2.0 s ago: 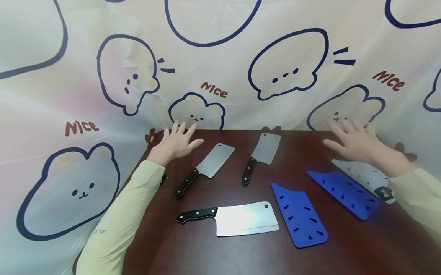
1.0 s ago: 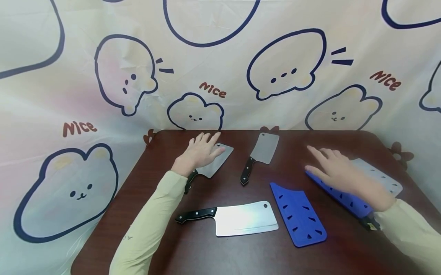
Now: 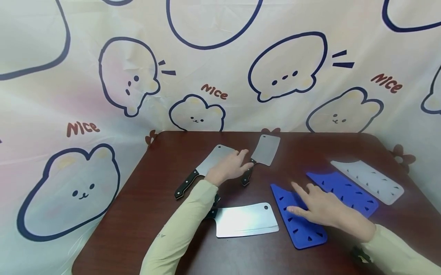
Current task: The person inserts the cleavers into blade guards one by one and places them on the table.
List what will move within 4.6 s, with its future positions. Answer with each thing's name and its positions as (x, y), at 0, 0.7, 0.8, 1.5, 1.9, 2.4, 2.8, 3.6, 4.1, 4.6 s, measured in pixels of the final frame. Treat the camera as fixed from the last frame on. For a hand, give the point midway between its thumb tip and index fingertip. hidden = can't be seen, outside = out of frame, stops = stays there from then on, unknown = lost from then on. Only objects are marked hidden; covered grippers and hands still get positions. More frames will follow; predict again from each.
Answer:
steel cleaver with black handle: (263, 156) (264, 157) (265, 159) (257, 158) (254, 155) (251, 153) (244, 142) (233, 136) stops
blue plastic blade guard: (300, 218) (301, 216) (303, 214) (302, 200) (303, 196) (305, 178) (317, 153) (337, 144) (334, 148) (333, 149)
left hand: (246, 158) (244, 168) (240, 169) (229, 168) (226, 159) (221, 152) (208, 144) (187, 140) stops
right hand: (286, 195) (289, 201) (292, 200) (295, 192) (295, 185) (301, 168) (325, 139) (354, 124) stops

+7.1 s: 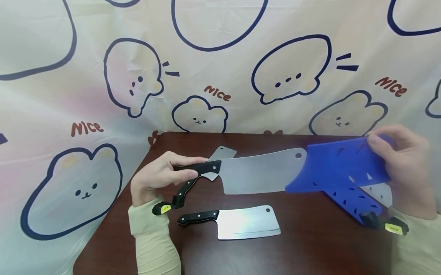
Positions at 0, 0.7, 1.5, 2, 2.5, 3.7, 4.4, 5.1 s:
steel cleaver with black handle: (241, 174) (242, 170) (242, 164) (245, 161) (265, 163) (264, 167) (263, 177) (260, 185)
blue plastic blade guard: (342, 165) (324, 166) (316, 159) (318, 158) (296, 163) (286, 167) (281, 177) (277, 185)
left hand: (197, 169) (193, 155) (191, 151) (195, 149) (220, 153) (228, 166) (230, 175) (225, 168)
right hand: (363, 135) (339, 141) (334, 136) (335, 134) (309, 143) (292, 155) (286, 167) (292, 167)

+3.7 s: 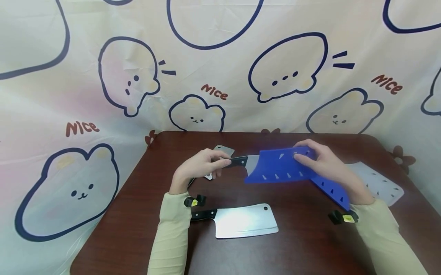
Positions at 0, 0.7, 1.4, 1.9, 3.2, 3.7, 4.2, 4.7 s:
steel cleaver with black handle: (260, 166) (260, 175) (258, 185) stops
large steel cleaver with black handle: (231, 222) (231, 222) (231, 222) (231, 222) (232, 222) (230, 221) (233, 216) (232, 205)
blue plastic blade guard: (283, 166) (278, 175) (275, 185) stops
blue plastic blade guard: (339, 193) (339, 193) (339, 193) (339, 193) (343, 196) (343, 193) (343, 186) (343, 173)
left hand: (225, 165) (228, 174) (223, 167) (209, 177) (200, 218) (197, 216) (198, 208) (199, 195)
right hand: (289, 153) (283, 166) (289, 165) (304, 173) (341, 192) (347, 192) (345, 182) (345, 166)

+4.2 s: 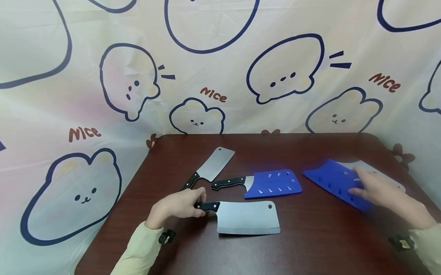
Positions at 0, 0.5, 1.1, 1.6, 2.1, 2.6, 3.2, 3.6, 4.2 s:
large steel cleaver with black handle: (233, 216) (232, 206) (231, 173) (224, 153) (225, 149) (229, 146) (232, 142) (236, 142) (244, 176)
blue plastic blade guard: (340, 184) (339, 171) (337, 148) (337, 139) (340, 140) (336, 144) (338, 145) (339, 144) (347, 157)
left hand: (199, 209) (200, 197) (196, 171) (183, 157) (183, 153) (186, 150) (191, 149) (198, 151) (205, 172)
right hand: (345, 181) (344, 164) (353, 132) (356, 117) (362, 119) (355, 122) (357, 122) (361, 120) (364, 125)

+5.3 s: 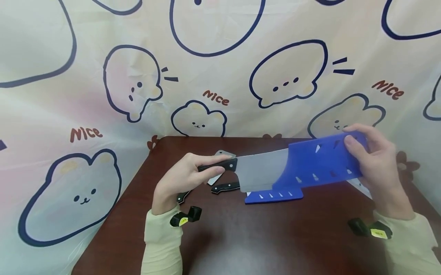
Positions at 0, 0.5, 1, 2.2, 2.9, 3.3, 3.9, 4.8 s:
large steel cleaver with black handle: (256, 171) (253, 171) (268, 172) (288, 194) (298, 210) (304, 216) (307, 221) (307, 221)
blue plastic blade guard: (323, 160) (317, 162) (297, 170) (315, 188) (320, 204) (324, 210) (327, 217) (327, 217)
left hand: (222, 166) (218, 164) (235, 167) (253, 196) (264, 217) (269, 220) (243, 203) (188, 183)
right hand: (339, 134) (333, 137) (313, 146) (319, 164) (319, 180) (322, 184) (343, 181) (371, 186)

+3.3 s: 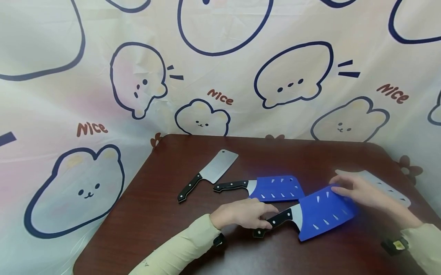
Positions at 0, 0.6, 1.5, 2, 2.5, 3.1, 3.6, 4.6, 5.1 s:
steel cleaver with black handle: (213, 172) (213, 172) (213, 172) (213, 172) (214, 172) (214, 161) (220, 154) (241, 138) (245, 138)
white translucent blade guard: (378, 186) (378, 186) (372, 189) (372, 190) (372, 185) (366, 172) (359, 156) (362, 133) (357, 134)
left hand: (271, 220) (246, 202) (191, 181) (187, 188) (184, 184) (187, 173) (192, 167) (203, 150) (206, 149)
right hand: (325, 185) (346, 183) (374, 189) (375, 194) (379, 190) (374, 165) (376, 139) (403, 118) (397, 116)

